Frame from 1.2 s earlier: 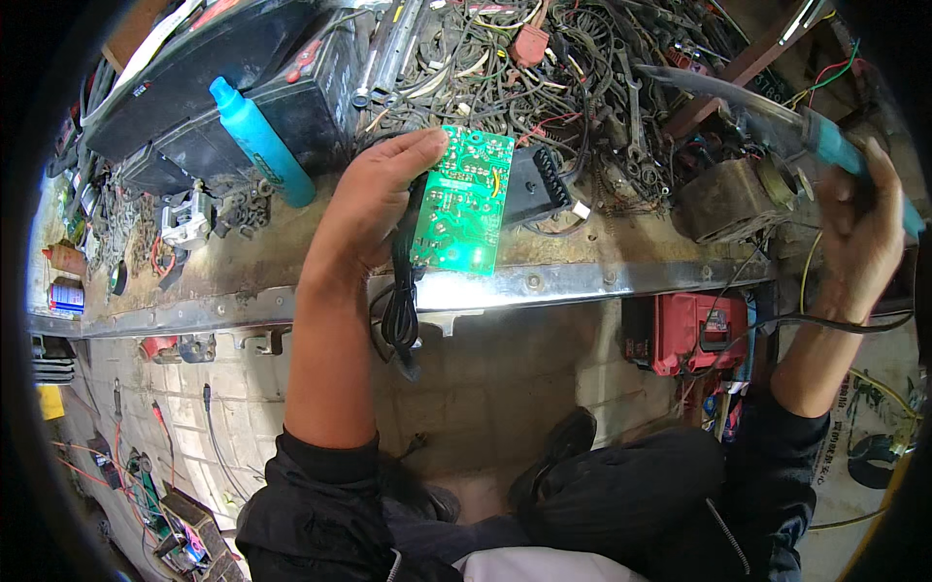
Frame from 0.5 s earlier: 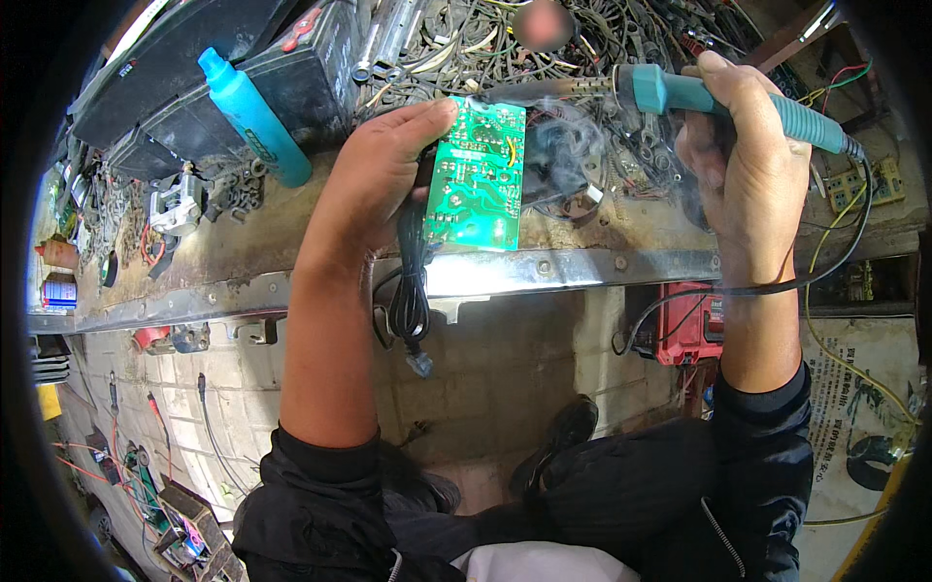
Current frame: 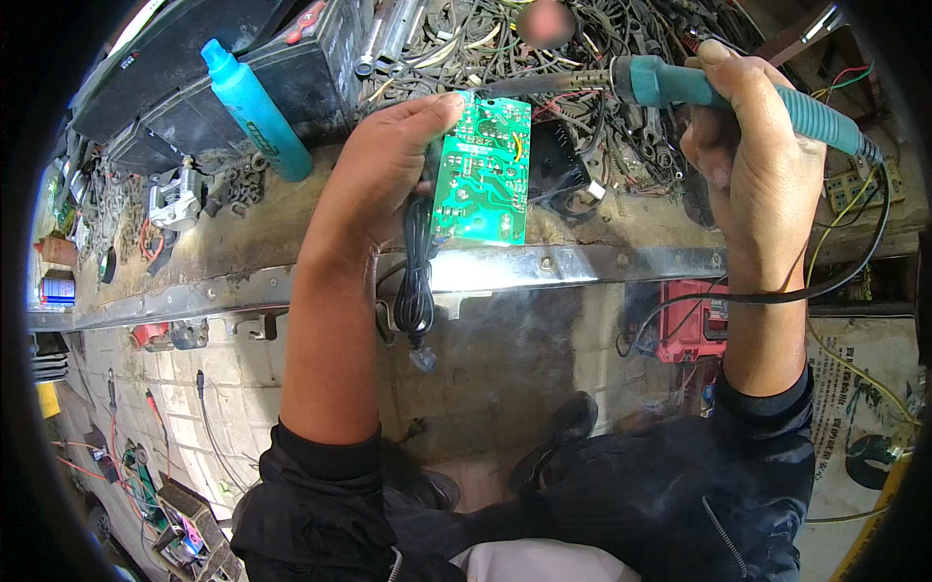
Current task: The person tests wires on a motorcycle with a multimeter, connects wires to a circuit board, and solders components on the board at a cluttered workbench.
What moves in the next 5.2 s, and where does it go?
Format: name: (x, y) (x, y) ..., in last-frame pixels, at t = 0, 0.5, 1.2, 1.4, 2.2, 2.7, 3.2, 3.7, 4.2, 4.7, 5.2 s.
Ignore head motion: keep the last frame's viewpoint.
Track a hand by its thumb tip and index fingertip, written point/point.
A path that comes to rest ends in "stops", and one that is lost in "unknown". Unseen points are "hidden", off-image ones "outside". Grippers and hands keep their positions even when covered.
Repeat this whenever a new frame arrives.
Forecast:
green circuit board with black cord: (482, 170) (481, 170) (483, 172) (484, 172) (470, 189) (459, 204) (457, 208) (457, 209) (456, 212) (502, 217) (543, 236)
teal-handled soldering iron: (664, 83) (662, 80) (663, 85) (660, 92) (696, 45) (647, 51) (647, 50) (649, 50) (722, 77) (813, 225) (863, 273)
left hand: (454, 101)/(472, 112) (455, 100)/(473, 113) (457, 101)/(472, 110) (456, 104)/(471, 112) (470, 114)/(489, 129) (478, 125)/(490, 141) (479, 134)/(494, 145) (479, 131)/(493, 144) (479, 135)/(498, 148) (490, 166)/(500, 132) (498, 200)/(512, 139)
right hand: (718, 57)/(693, 62) (719, 54)/(692, 52) (721, 60)/(696, 70) (702, 63)/(692, 81) (754, 24)/(719, 26) (691, 10)/(681, 36) (691, 4)/(683, 32) (697, 5)/(686, 32) (784, 65)/(757, 67) (862, 226)/(839, 212) (885, 317)/(875, 293)

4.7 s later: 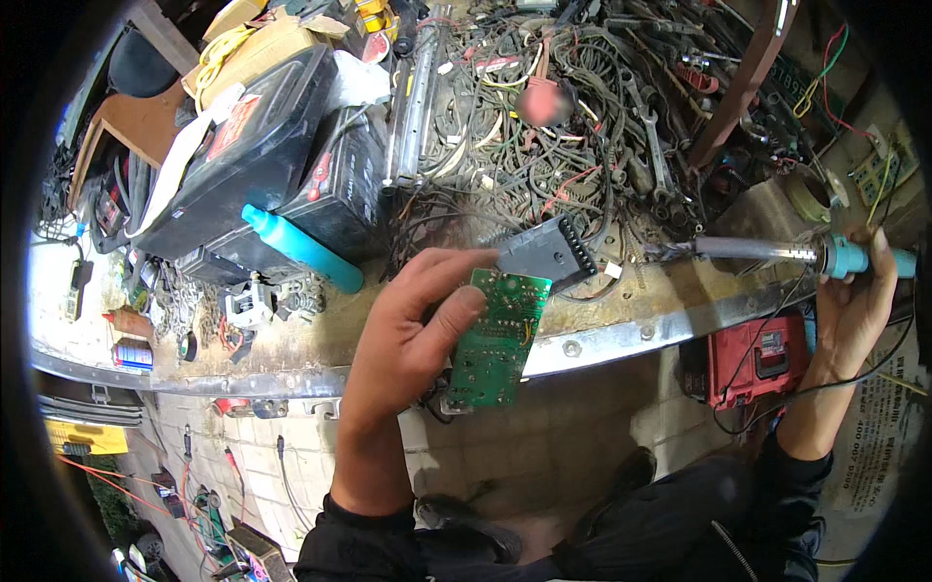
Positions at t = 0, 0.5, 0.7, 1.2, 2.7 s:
green circuit board with black cord: (497, 338) (519, 359) (447, 351) (429, 319) (403, 280)
teal-handled soldering iron: (827, 255) (891, 286) (869, 250) (873, 267) hidden
black plastic charger case: (545, 255) (545, 255) (545, 255) (545, 255) (479, 265)
left hand: (479, 299)/(488, 261) (480, 335)/(483, 284) (416, 323)/(419, 279) (386, 284)/(393, 252) (357, 254)/(372, 245)
right hand: (879, 238)/(854, 229) (918, 330)/(906, 304) (896, 304)/(891, 277) (877, 284)/(881, 279) (563, 287)/(505, 195)

